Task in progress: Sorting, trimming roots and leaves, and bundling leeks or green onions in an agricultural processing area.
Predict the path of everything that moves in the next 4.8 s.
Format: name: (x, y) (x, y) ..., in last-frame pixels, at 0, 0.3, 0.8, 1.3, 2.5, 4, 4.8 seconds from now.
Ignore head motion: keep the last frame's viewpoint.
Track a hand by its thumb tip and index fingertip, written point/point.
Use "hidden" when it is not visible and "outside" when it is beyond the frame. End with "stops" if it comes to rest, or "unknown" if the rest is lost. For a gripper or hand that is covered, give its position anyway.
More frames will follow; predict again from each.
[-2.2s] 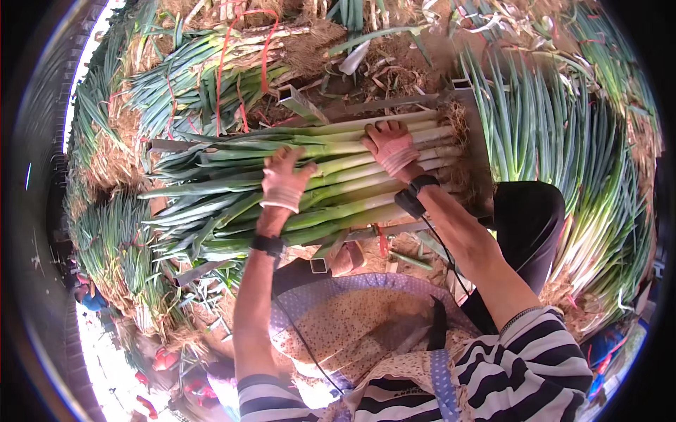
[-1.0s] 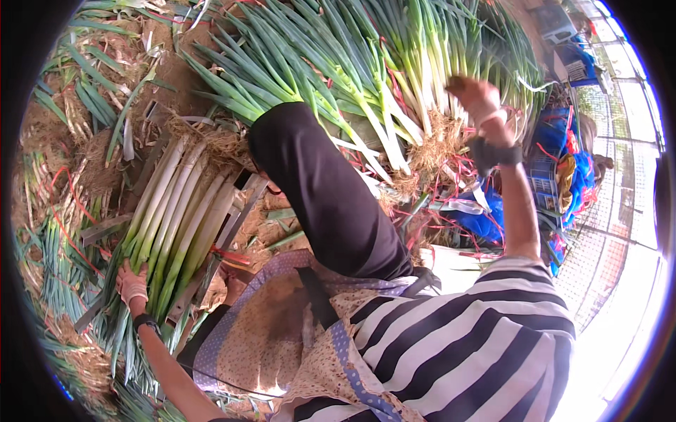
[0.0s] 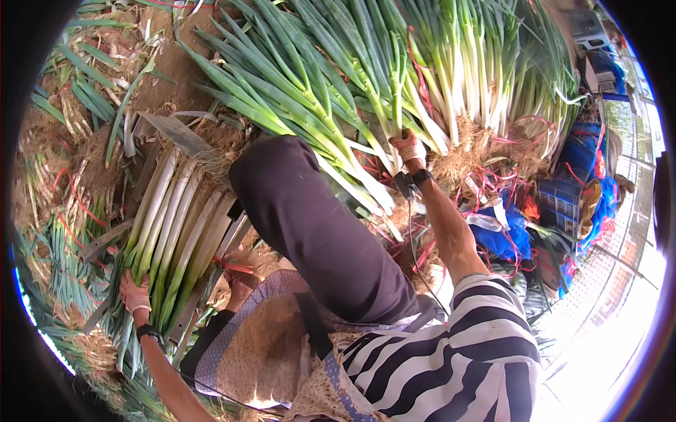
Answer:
small bunch of leeks: (391, 79) (393, 81) (471, 44) hidden (154, 254) (163, 256) (156, 284)
left hand: (144, 274)/(125, 267) (144, 271)/(125, 264) (151, 268)/(131, 263) (152, 256)/(133, 254) (168, 270)/(144, 263) (144, 266)/(142, 275) (132, 301)/(135, 311)
right hand: (391, 138)/(400, 134) (388, 138)/(401, 132) (552, 111)/(555, 83) unknown

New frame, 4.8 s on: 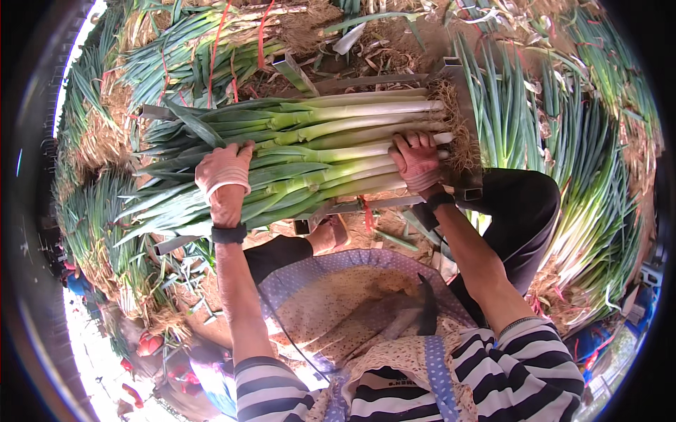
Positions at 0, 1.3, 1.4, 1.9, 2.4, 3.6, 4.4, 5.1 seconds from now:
single leek with green leaves: hidden (575, 231) (565, 222) (543, 201) (558, 202) (282, 134) (305, 129) hidden
left hand: (248, 143)/(232, 154) (275, 146)/(265, 123) (270, 145)/(258, 122) (242, 123)/(233, 108) (470, 169)/(459, 146) (197, 157)/(218, 154) (289, 130)/(268, 119) (268, 131)/(247, 131)
right hand: (393, 151)/(396, 140) (449, 93)/(469, 86) (589, 180)/(594, 167) (520, 251)/(529, 248) (530, 255)/(524, 256) (414, 123)/(411, 118) (418, 135)/(416, 125) (416, 108)/(420, 100)

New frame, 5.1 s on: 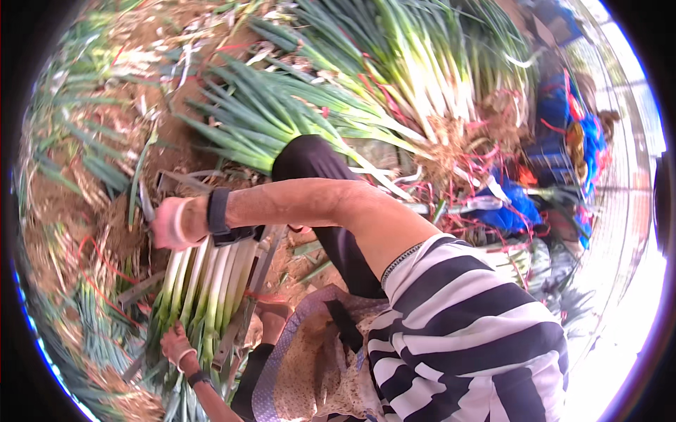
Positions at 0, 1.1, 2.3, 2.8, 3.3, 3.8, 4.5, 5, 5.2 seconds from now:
thick leek with long white stalk: (364, 118) (340, 116) (280, 118) (120, 302) (151, 388) (206, 342) (209, 327) (183, 301) (203, 315)
left hand: (177, 321)/(173, 331) (228, 306)/(227, 309) (302, 104)/(315, 107) (74, 333)/(87, 317) outside (196, 378)/(196, 370) (220, 357)/(218, 335) (198, 346)/(201, 333) (200, 333)/(199, 325)
right hand: (180, 241)/(176, 233) (392, 143)/(397, 131) (400, 221)/(382, 195) (433, 159)/(436, 134) (206, 259)/(178, 247) (246, 243)/(233, 236) (245, 279)/(225, 269) (226, 300)/(216, 287) (236, 295)/(223, 283)

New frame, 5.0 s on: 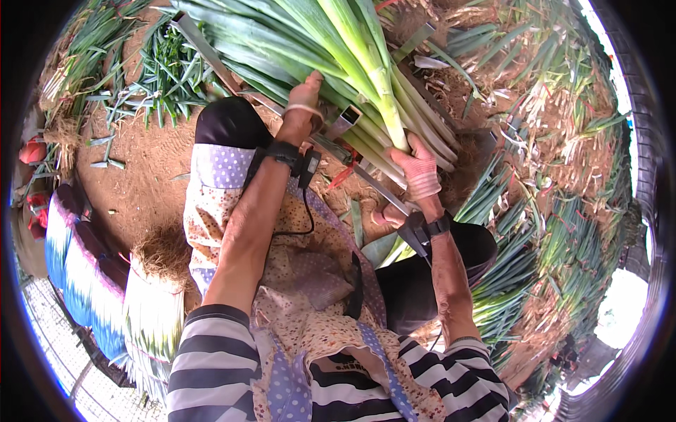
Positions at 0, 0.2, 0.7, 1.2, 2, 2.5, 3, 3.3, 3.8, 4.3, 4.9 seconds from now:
thick leek with long white stalk: (364, 74) (328, 80) (309, 95) (307, 81) (314, 84) (318, 114) (319, 116) (320, 117) (314, 117) (320, 111) hidden
left hand: (316, 67)/(322, 75) (316, 71)/(320, 70) (281, 110)/(278, 106) (270, 79)/(280, 92) (327, 79)/(325, 79) (297, 88)/(297, 96) (289, 94)/(288, 94) (296, 95)/(300, 100) (293, 93)/(295, 107) (301, 86)/(306, 100) (362, 163)/(373, 152)
right hand: (385, 149)/(391, 137) (375, 154)/(384, 140) (357, 154)/(365, 142) (366, 154)/(372, 136) (354, 150)/(361, 134) (344, 152)/(361, 139) (344, 149)/(357, 135) (366, 163)/(371, 153) (379, 166)/(385, 157) (394, 147)/(406, 142) (384, 153)/(388, 153)

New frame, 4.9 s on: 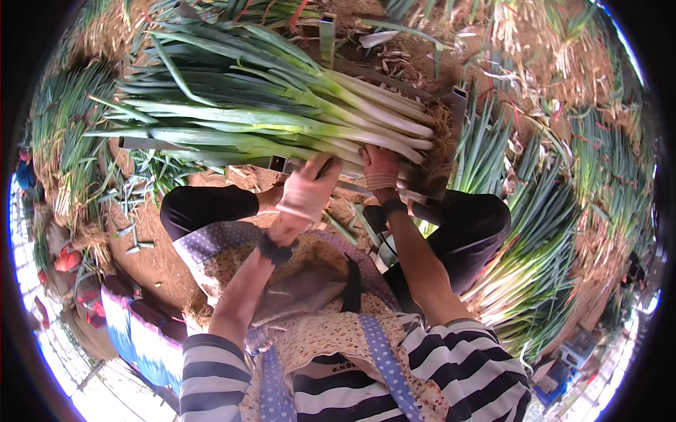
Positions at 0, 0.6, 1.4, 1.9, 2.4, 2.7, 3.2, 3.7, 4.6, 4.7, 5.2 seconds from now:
long leek with pale stalk: hidden hidden hidden hidden hidden hidden hidden (476, 266) (441, 251) (440, 253) (441, 257)
left hand: (330, 177)/(336, 163) (358, 128)/(337, 130) (286, 132)/(289, 89) (293, 123)/(301, 79) (296, 128)/(295, 91) (312, 122)/(315, 85) (304, 123)/(298, 92) (272, 103)/(281, 67) (333, 83)/(328, 72) (351, 118)/(345, 106) (458, 264)/(459, 248)
right hand: (362, 152)/(368, 150) (376, 157)/(385, 147) (381, 150)/(385, 148) (383, 149)/(387, 147) (376, 127)/(390, 116) (380, 132)/(386, 124) (373, 135)/(380, 125) (364, 107)/(373, 105) (425, 312)/(431, 310) (424, 311)/(430, 309) (415, 314)/(416, 317)

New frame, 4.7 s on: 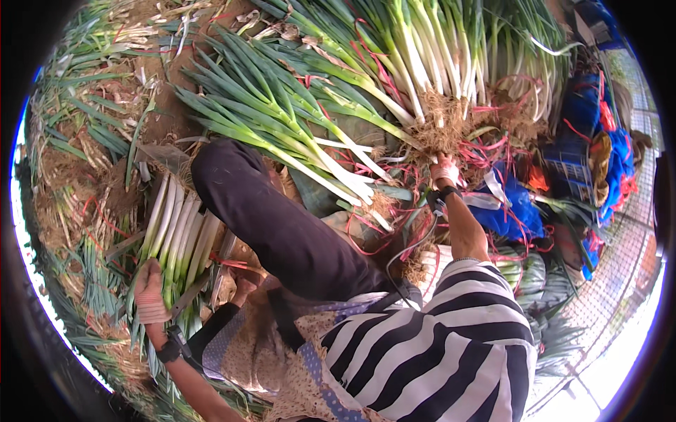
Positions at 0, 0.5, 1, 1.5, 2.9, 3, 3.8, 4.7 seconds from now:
long leek with pale stalk: (375, 119) (365, 131) (405, 147) (232, 65) (144, 266) (146, 265) (165, 249) (156, 258)
left hand: (151, 270)/(151, 262) (221, 239)/(221, 217) (400, 145)/(406, 150) (98, 152)/(122, 143) (125, 281)/(134, 279) (127, 279)/(136, 279) (151, 264)/(148, 260) (141, 266)/(138, 264)
right hand: (435, 164)/(437, 154) (415, 193)/(424, 189) (473, 290)/(476, 275) (356, 172)/(370, 130) (169, 174)/(161, 172) (171, 174)/(164, 172) (174, 192)/(170, 188) (171, 190)/(169, 183)

